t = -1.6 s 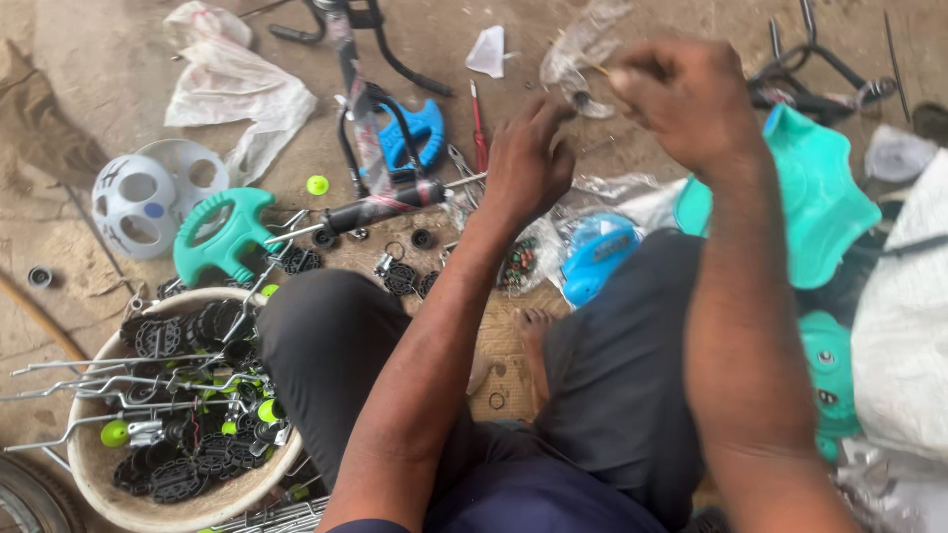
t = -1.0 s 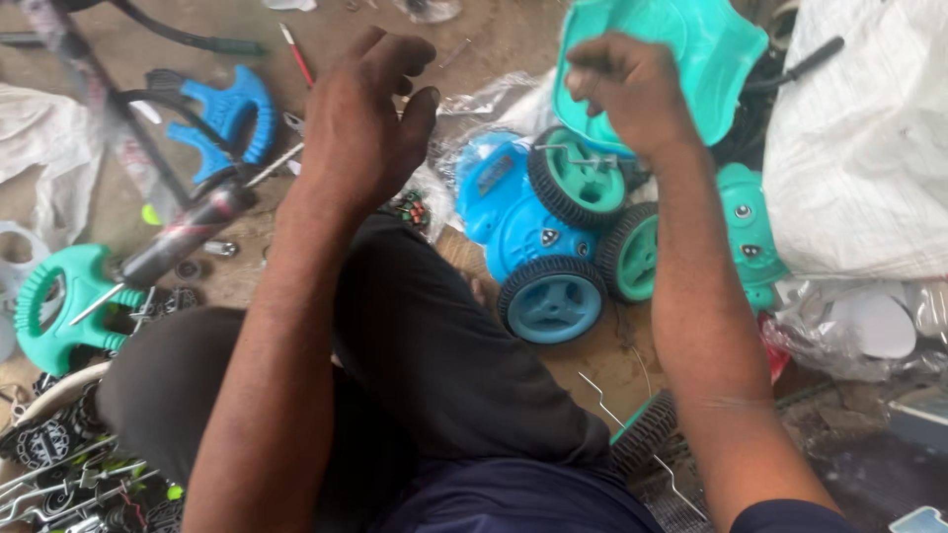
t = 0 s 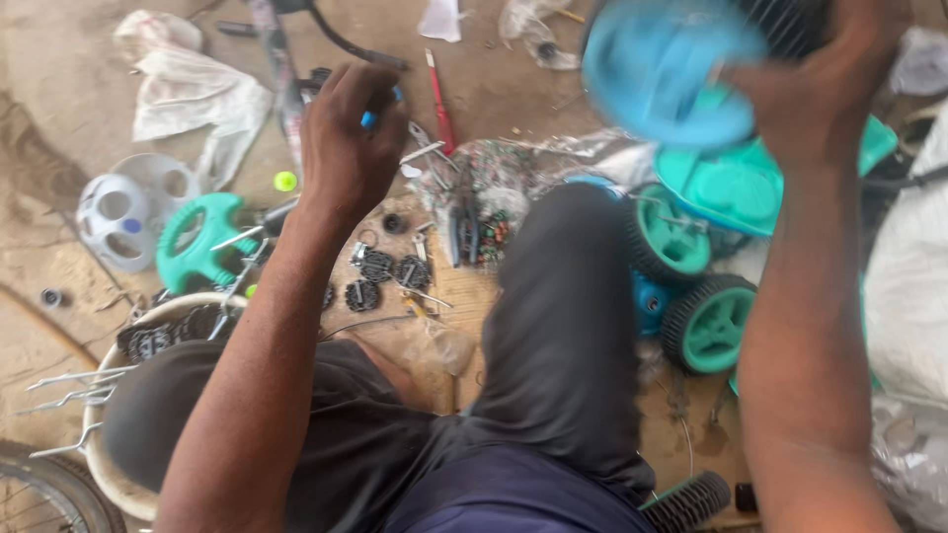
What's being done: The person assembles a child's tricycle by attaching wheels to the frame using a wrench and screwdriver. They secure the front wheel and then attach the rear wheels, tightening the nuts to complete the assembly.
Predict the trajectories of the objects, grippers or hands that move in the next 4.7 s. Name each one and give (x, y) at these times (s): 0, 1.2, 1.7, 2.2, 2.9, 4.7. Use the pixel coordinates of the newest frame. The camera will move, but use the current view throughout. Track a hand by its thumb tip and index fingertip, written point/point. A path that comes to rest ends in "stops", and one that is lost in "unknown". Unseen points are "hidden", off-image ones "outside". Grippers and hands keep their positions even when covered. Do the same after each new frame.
blue wheel with black tyre: (684, 67) (361, 55) (343, 48) (342, 50) (341, 50) (533, 110)
left hand: (398, 108)/(391, 88) (369, 75)/(352, 65) (341, 83)/(340, 72) (342, 79)/(345, 72) (342, 81)/(343, 71) (539, 167)/(488, 103)
right hand: (717, 83)/(766, 30) (497, 189)/(492, 185) (507, 226)/(495, 209) (509, 222)/(504, 212) (500, 240)/(493, 230) (557, 161)/(570, 135)

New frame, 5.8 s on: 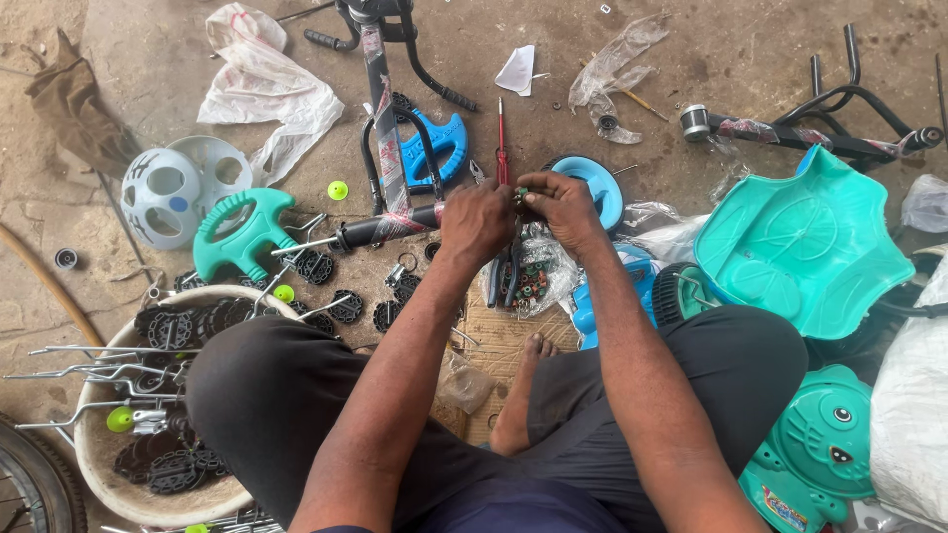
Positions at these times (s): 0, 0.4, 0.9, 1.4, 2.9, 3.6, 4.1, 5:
blue wheel with black tyre: (590, 190) (590, 190) (590, 190) (590, 190) (590, 190) (589, 194) (559, 173) (545, 196)
left hand: (512, 204)/(502, 205) (503, 202)/(501, 191) (503, 209)/(497, 200) (374, 174)/(351, 164) (534, 212)/(537, 192) (524, 208)/(519, 207) (522, 200)/(515, 197) (514, 200)/(507, 194)
right hand: (527, 198)/(520, 183) (524, 190)/(519, 183) (519, 205)/(511, 193) (520, 206)/(515, 194) (527, 287)/(524, 283) (587, 220)/(575, 237) (574, 210)/(601, 198) (570, 194)/(552, 191)

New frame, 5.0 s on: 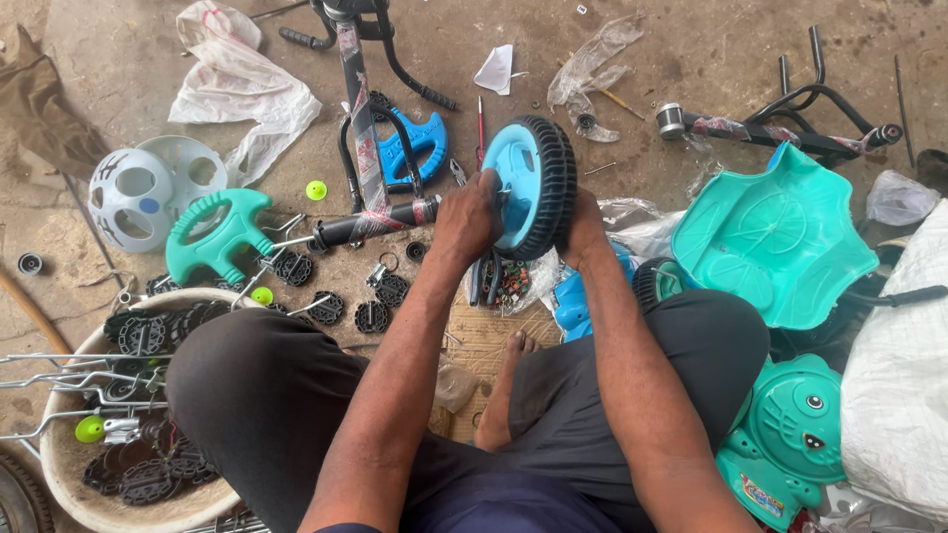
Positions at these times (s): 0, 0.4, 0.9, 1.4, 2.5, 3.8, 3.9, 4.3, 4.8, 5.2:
blue wheel with black tyre: (529, 188) (517, 193) (525, 191) (531, 186) (520, 201) (520, 202) (516, 208) (460, 227) (465, 223) (468, 223)
black tricycle frame with rear axle: (364, 148) (366, 156) (369, 155) (367, 155) (372, 158) (383, 160) (381, 166) (338, 155) stops
left hand: (497, 197)/(491, 192) (495, 196)/(488, 187) (478, 195)/(485, 176) (494, 195)/(483, 190) (495, 201)/(491, 188) (280, 250)/(277, 262) (276, 271)/(290, 264) (200, 220)/(218, 211) (217, 217)/(229, 212) (210, 216)/(230, 205)
right hand: (551, 192)/(533, 190) (537, 196)/(532, 185) (540, 205)/(528, 192) (527, 195)/(523, 192) (535, 199)/(535, 196) (533, 202)/(527, 202) (530, 204)/(523, 204) (472, 237)/(462, 231) (461, 252)/(459, 238) (461, 261)/(456, 242)

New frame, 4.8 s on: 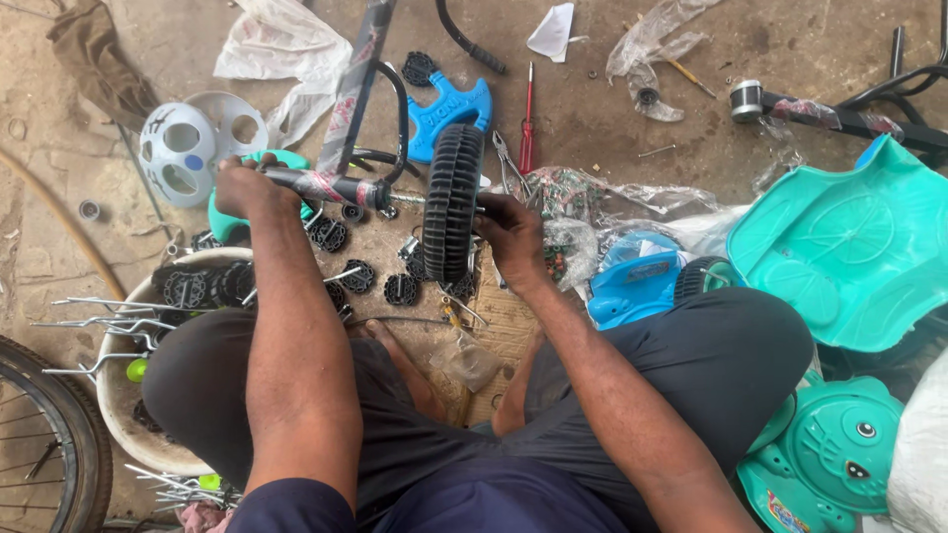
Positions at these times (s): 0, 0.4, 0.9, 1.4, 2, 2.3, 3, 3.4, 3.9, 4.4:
black-handled pliers: (511, 255) (511, 255) (511, 255) (511, 255) (511, 255) (528, 222) (626, 154) (672, 127) stops
clear plastic bag of nuts: (563, 252) (563, 252) (563, 252) (546, 248) (542, 235) (555, 230) (547, 246) (541, 229) (537, 229) (542, 237)
left hand: (229, 166)/(242, 160) (221, 165)/(242, 153) (219, 163)/(243, 161) (461, 164)/(458, 116) (515, 290)/(522, 284) (518, 294)/(523, 287) (514, 292)/(515, 289) (527, 283)/(534, 275) (528, 240)/(522, 209) (520, 244)/(529, 214)
right hand: (476, 220)/(474, 203) (474, 230)/(472, 208) (513, 213)/(511, 191) (565, 243)/(563, 240) (565, 216)/(569, 188) (544, 235)/(556, 234) (608, 194)/(593, 206) (562, 187)/(559, 193) (533, 262)/(528, 239) (558, 230)/(562, 225)

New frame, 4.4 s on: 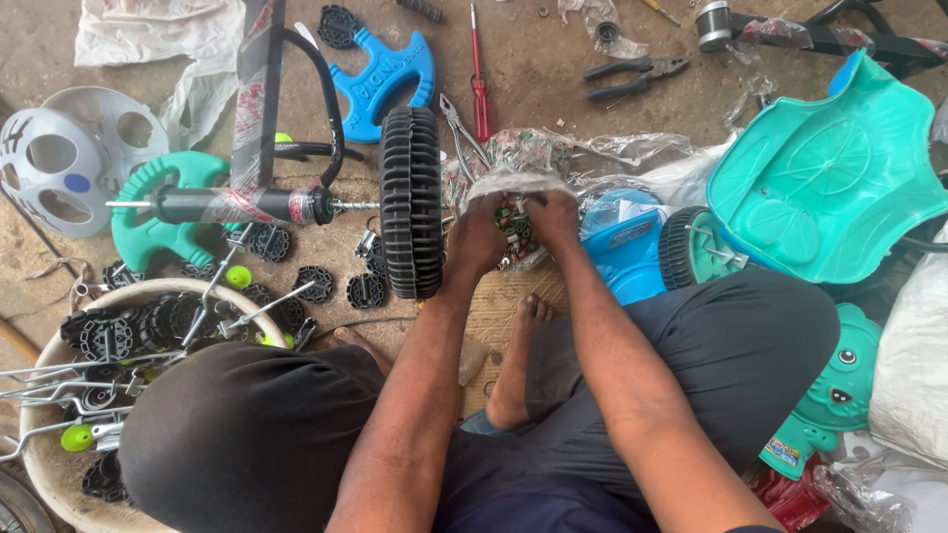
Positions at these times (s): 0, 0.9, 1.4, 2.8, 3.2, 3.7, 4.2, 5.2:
blue wheel with black tyre: (410, 203) (410, 203) (410, 203) (410, 203) (410, 203) (436, 200) (442, 175) (419, 194)
slim metal wrench pliers: (462, 136) (462, 136) (462, 136) (462, 136) (462, 136) (462, 136) (462, 136) (551, 83)
clear plastic bag of nuts: (515, 219) (515, 220) (514, 216) (523, 238) (531, 233) stops
left hand: (492, 226)/(498, 192) (497, 224)/(501, 200) (498, 224)/(499, 202) (509, 257)/(504, 236) (489, 311)/(474, 304) (447, 164)/(375, 124) (468, 207)/(404, 134) (460, 186)/(474, 198)
right hand: (529, 204)/(532, 199) (527, 216)/(512, 206) (516, 215)/(508, 196) (508, 147)/(505, 130) (473, 170)/(466, 155) (465, 180)/(460, 171) (508, 142)/(505, 144) (552, 81)/(550, 88)

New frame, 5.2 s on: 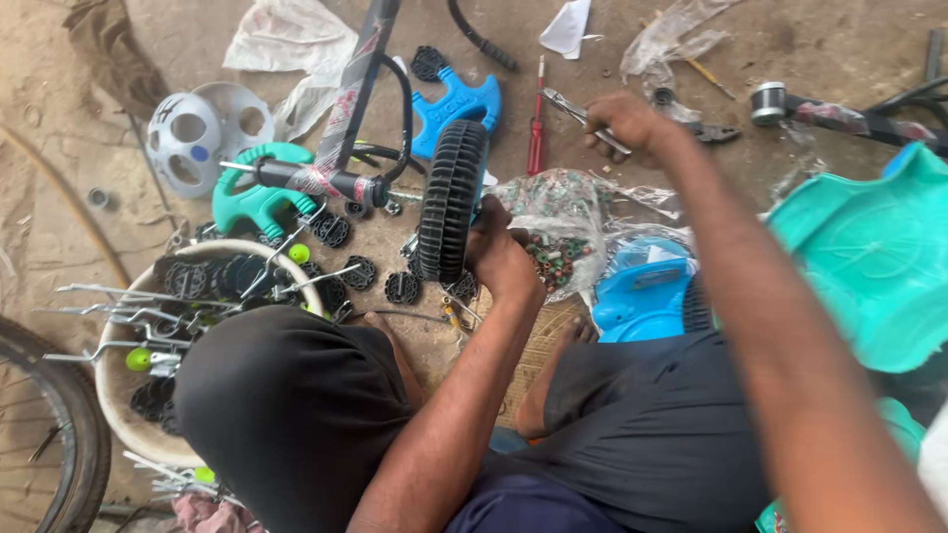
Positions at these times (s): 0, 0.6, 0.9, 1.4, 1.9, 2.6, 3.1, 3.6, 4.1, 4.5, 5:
blue wheel with black tyre: (452, 200) (460, 197) (462, 197) (462, 200) (466, 203) (470, 198) (470, 201) (464, 202) (469, 202) (479, 200) (483, 195)
black tricycle frame with rear axle: (348, 101) (348, 101) (348, 101) (333, 101) (320, 106) (302, 105) (287, 118) (273, 118) (277, 120) (291, 115) (312, 112)
slim metal wrench pliers: (587, 121) (549, 198) (521, 196) (510, 194) (498, 190) (502, 202) (493, 210) (494, 208) (487, 205) stops
left hand: (490, 202)/(502, 215) (484, 208)/(504, 207) (486, 209)/(508, 205) (486, 210)/(506, 204) (489, 213)/(506, 212) (491, 208)/(510, 215) (491, 207)/(509, 216) (485, 207)/(504, 216) (490, 214)/(503, 219) (501, 215)/(516, 221) (524, 230)/(507, 195)
right hand: (591, 124)/(589, 130) (585, 231)/(575, 187) (565, 225)/(549, 185) (561, 224)/(540, 189) (560, 223)/(539, 188) (554, 238)/(564, 220) (559, 239)/(563, 245) (560, 240)/(557, 230) (554, 235)/(540, 208) (556, 237)/(545, 206) (580, 201)/(574, 194)

